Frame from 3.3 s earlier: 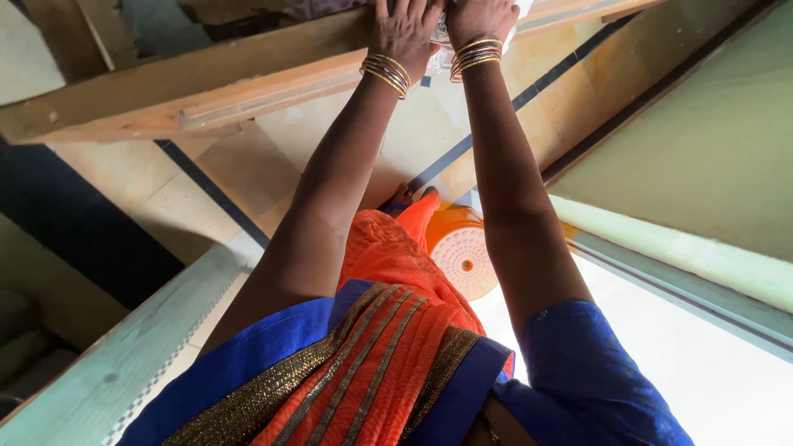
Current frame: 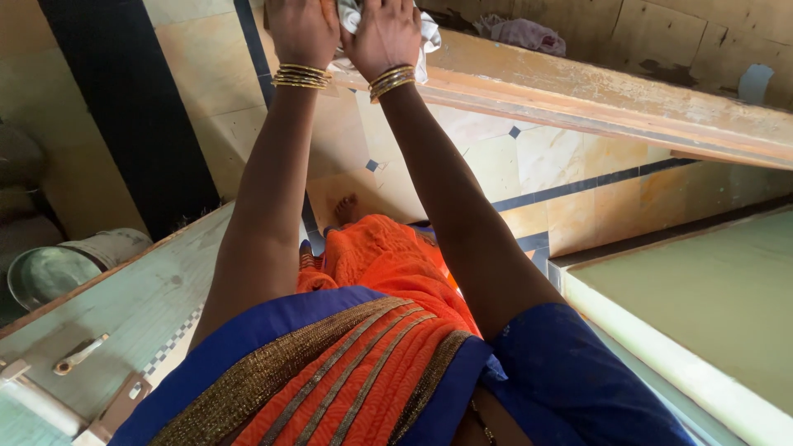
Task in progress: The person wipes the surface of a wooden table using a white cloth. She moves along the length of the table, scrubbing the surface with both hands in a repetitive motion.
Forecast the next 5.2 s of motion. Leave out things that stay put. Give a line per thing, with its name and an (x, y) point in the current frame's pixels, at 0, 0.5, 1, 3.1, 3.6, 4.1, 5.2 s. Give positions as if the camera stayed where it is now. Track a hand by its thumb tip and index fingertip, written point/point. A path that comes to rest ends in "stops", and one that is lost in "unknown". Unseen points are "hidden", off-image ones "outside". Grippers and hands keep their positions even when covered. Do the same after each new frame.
white cloth: (365, 27) (377, 24) (456, 52) (368, 36) (378, 36) (463, 63) (672, 78)
right hand: (344, 18)/outside (346, 12)/(375, 6) (442, 39)/(471, 18) (343, 7)/(376, 17) (349, 19)/(382, 20) (448, 52)/(468, 36) (666, 69)/(680, 60)

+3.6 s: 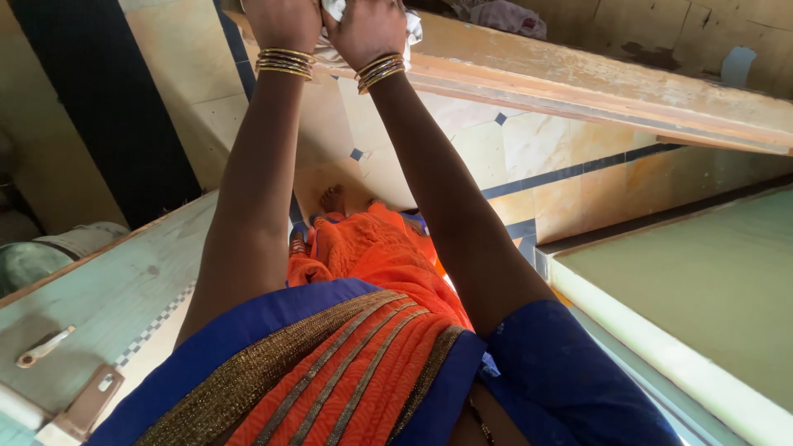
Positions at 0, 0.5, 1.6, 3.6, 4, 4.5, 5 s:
white cloth: (351, 22) (438, 51) (650, 64) (516, 83) (482, 88) (497, 93) (494, 87)
right hand: (320, 5)/(354, 6) (423, 39)/(443, 22) (645, 55)/(659, 46) (515, 62)/(533, 49) (481, 69)/(501, 62) (495, 82)/(514, 72) (492, 80)/(509, 65)

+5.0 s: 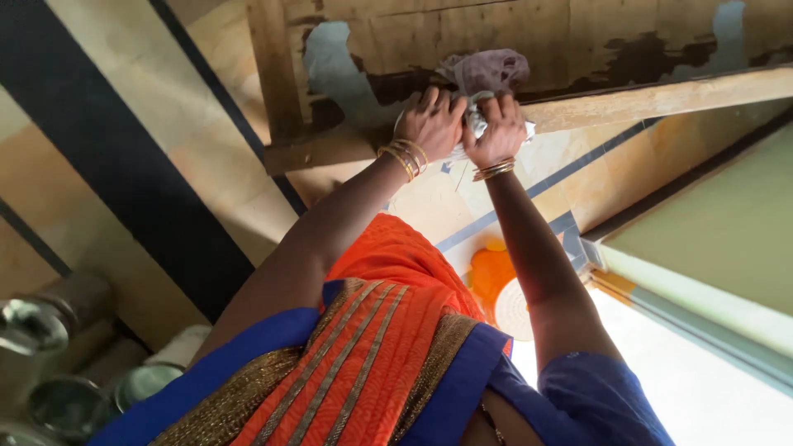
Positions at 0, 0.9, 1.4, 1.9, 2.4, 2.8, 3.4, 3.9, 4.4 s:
white cloth: (471, 121) (486, 106) (482, 118) (439, 135) (388, 149) (370, 159) (381, 154) (451, 144) (537, 129)
left hand: (458, 119)/(456, 103) (458, 143)/(478, 96) (466, 140)/(489, 108) (424, 148)/(452, 121) (364, 154)/(391, 133) (340, 162)/(368, 140) (363, 138)/(396, 150) (442, 123)/(477, 137) (526, 101)/(560, 116)
right hand: (467, 115)/(480, 99) (480, 95)/(503, 93) (494, 112)/(509, 107) (456, 124)/(474, 121) (394, 134)/(417, 131) (376, 144)/(396, 153) (401, 153)/(407, 168) (476, 146)/(480, 163) (556, 126)/(557, 143)

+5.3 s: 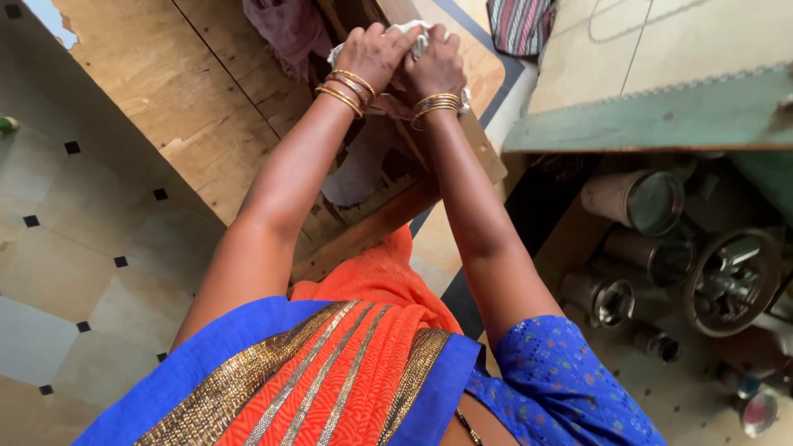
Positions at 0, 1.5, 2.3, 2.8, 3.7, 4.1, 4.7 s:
white cloth: (409, 56) (467, 129) (471, 117) (471, 121) (468, 115) (475, 108) (479, 102)
left hand: (396, 51)/(419, 25) (477, 94)/(468, 88) (478, 89)/(471, 82) (477, 90)/(472, 83) (471, 82)/(475, 73) (477, 85)/(478, 74) (484, 91)/(475, 79)
right hand: (410, 47)/(431, 37) (470, 123)/(483, 129) (477, 111)/(489, 118) (478, 113)/(487, 124) (473, 110)/(490, 113) (484, 102)/(496, 114) (496, 107)/(499, 124)

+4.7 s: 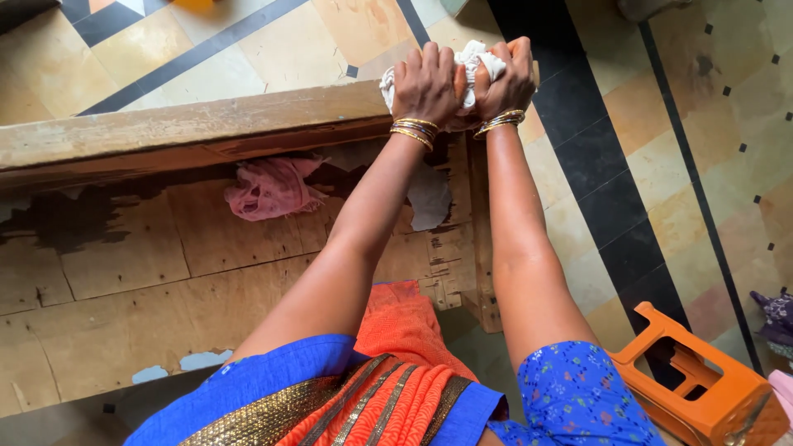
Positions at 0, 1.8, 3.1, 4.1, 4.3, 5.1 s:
white cloth: (463, 72) (374, 98) (68, 146) (46, 147) (47, 148) (5, 132)
left hand: (460, 63)/(440, 65) (349, 91)/(342, 70) (45, 137)/(21, 124) (31, 129)/(12, 122) (31, 128)/(10, 121) outside
right hand: (481, 57)/(493, 59) (386, 72)/(398, 65) (76, 133)/(77, 120) (3, 155)/(37, 131) (15, 149)/(41, 128) (9, 123)/(8, 111)

